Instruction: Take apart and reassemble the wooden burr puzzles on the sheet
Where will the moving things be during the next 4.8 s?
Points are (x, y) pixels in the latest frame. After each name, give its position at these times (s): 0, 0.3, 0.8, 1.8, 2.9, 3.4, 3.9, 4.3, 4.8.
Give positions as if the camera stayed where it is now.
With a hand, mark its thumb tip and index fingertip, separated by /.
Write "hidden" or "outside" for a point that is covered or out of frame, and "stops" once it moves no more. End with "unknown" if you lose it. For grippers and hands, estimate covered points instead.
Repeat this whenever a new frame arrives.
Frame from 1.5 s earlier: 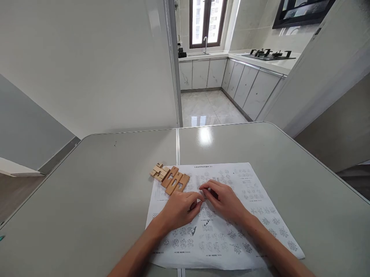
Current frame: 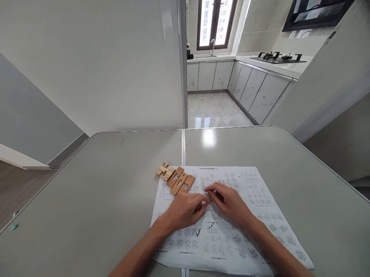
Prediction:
small notched wooden block: (162, 169) (162, 169) (163, 167) (182, 170) (203, 188) (203, 187) (206, 185) (211, 184) (210, 188)
small notched wooden block: (168, 174) (168, 174) (169, 173) (175, 177) (193, 193) (191, 190) (191, 190) (196, 188) (203, 197)
small notched wooden block: (165, 172) (165, 172) (166, 171) (179, 174) (200, 190) (199, 187) (203, 191) stops
left hand: (204, 205)/(207, 206) (193, 185)/(196, 185) (174, 170)/(165, 160) (186, 176)/(180, 162) (204, 198)/(203, 180) (202, 198)/(196, 176) (199, 205)/(195, 181) (200, 200)/(199, 179) (210, 208)/(207, 185)
right hand: (210, 192)/(205, 195) (210, 192)/(205, 195) (210, 191)/(205, 194) (210, 190)/(205, 192) (214, 182)/(210, 184) (209, 196)/(202, 179) (208, 195)/(206, 175) (209, 193)/(211, 175) (208, 196)/(208, 181)

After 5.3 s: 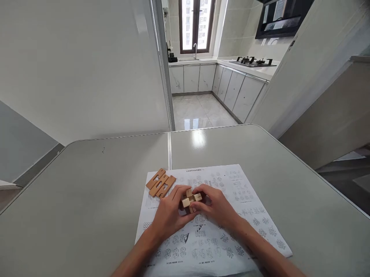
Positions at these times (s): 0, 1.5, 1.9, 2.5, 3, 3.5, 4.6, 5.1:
small notched wooden block: (192, 200) (193, 196) (192, 197) (183, 188) (179, 185) (179, 186) (184, 189) (181, 187)
small notched wooden block: (191, 200) (191, 204) (191, 207) (183, 193) (179, 191) (181, 192) (185, 196) (182, 194)
small notched wooden block: (185, 199) (185, 199) (185, 199) (185, 199) (186, 194) (195, 189) (199, 193) (195, 189)
left hand: (198, 211)/(193, 191) (198, 212)/(194, 190) (198, 215)/(196, 191) (193, 202)/(184, 183) (190, 196)/(179, 179) (191, 198)/(181, 180) (193, 203)/(184, 183) (192, 199)/(182, 181)
right hand: (193, 203)/(193, 196) (195, 197)/(193, 193) (195, 195)/(194, 192) (196, 194)/(193, 190) (193, 209)/(187, 201) (196, 197)/(196, 186) (198, 197)/(198, 182) (198, 192)/(195, 185)

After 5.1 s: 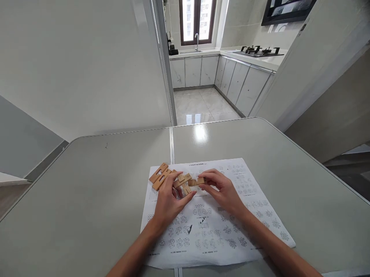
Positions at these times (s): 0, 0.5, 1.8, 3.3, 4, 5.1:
small notched wooden block: (183, 180) (186, 184) (186, 190) (225, 161) (229, 164) (227, 164)
small notched wooden block: (184, 187) (189, 190) (192, 196) (224, 163) stops
small notched wooden block: (197, 182) (197, 187) (194, 188) (226, 159) (227, 165) (225, 165)
left hand: (194, 191)/(184, 175) (196, 196)/(189, 178) (201, 204)/(194, 181) (195, 197)/(199, 185) (194, 197)/(199, 190) (196, 198)/(201, 199)
right hand: (200, 185)/(197, 178) (200, 189)/(192, 185) (198, 190)/(193, 186) (222, 163)/(220, 167) (225, 164)/(225, 167) (207, 173)/(210, 180)

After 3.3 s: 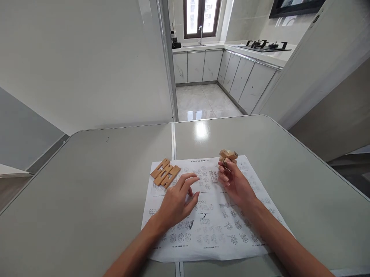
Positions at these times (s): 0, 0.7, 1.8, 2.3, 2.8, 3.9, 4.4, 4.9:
left hand: (196, 193)/(201, 181) (195, 193)/(201, 186) (197, 194)/(202, 195) stops
right hand: (226, 159)/(223, 164) (228, 160)/(228, 163) (210, 169)/(213, 176) stops

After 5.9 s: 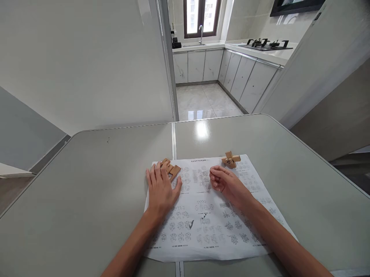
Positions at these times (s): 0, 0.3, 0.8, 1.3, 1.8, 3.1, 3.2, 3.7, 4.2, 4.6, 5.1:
flat wooden slat with notched slot: (174, 172) (180, 176) (191, 188) (188, 186) (191, 189) (193, 192) (193, 193) (195, 197) (195, 197) (193, 192) (193, 191)
flat slotted wooden slat: (168, 169) (174, 171) (185, 183) (182, 181) (185, 183) stops
flat slotted wooden slat: (164, 164) (170, 165) (182, 176) (179, 174) (184, 176) (182, 178) (182, 178) (181, 175) (178, 172) (175, 171) (171, 168)
left hand: (177, 177)/(169, 162) (181, 178)/(177, 163) (195, 190)/(186, 170) (191, 186)/(183, 168) (195, 190)/(189, 174) (186, 178)/(185, 175) (184, 177)/(185, 175) (181, 176)/(182, 170) (174, 171)/(179, 165) (173, 170)/(177, 162) (173, 173)/(171, 159)
right hand: (211, 169)/(214, 176) (210, 169)/(214, 175) (210, 169)/(212, 175) (210, 169)/(213, 175) (209, 170)/(212, 176) (193, 200)/(192, 182) (193, 200)/(192, 182) (194, 204)/(198, 195) (194, 202)/(197, 198) (195, 196)/(197, 197) (195, 194)/(198, 196)

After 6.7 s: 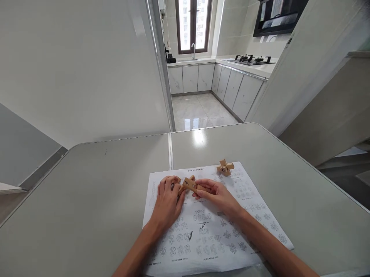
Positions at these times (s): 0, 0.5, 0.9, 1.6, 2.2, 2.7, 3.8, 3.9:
flat slotted wooden slat: (183, 188) (182, 179) (184, 178) (186, 179) (187, 179) (191, 181) (184, 179) (186, 181)
left hand: (183, 191)/(184, 188) (181, 187)/(185, 181) (182, 188)/(186, 182) (182, 189)/(186, 176) (185, 191)/(189, 177) (186, 194)/(191, 177) (182, 191)/(185, 175) (185, 194)/(189, 178)
right hand: (197, 191)/(194, 185) (198, 186)/(198, 183) (198, 187)/(198, 184) (197, 190)/(197, 187) (198, 189)/(197, 186) (198, 189)/(198, 185) (198, 190)/(194, 195) (198, 190)/(194, 196)

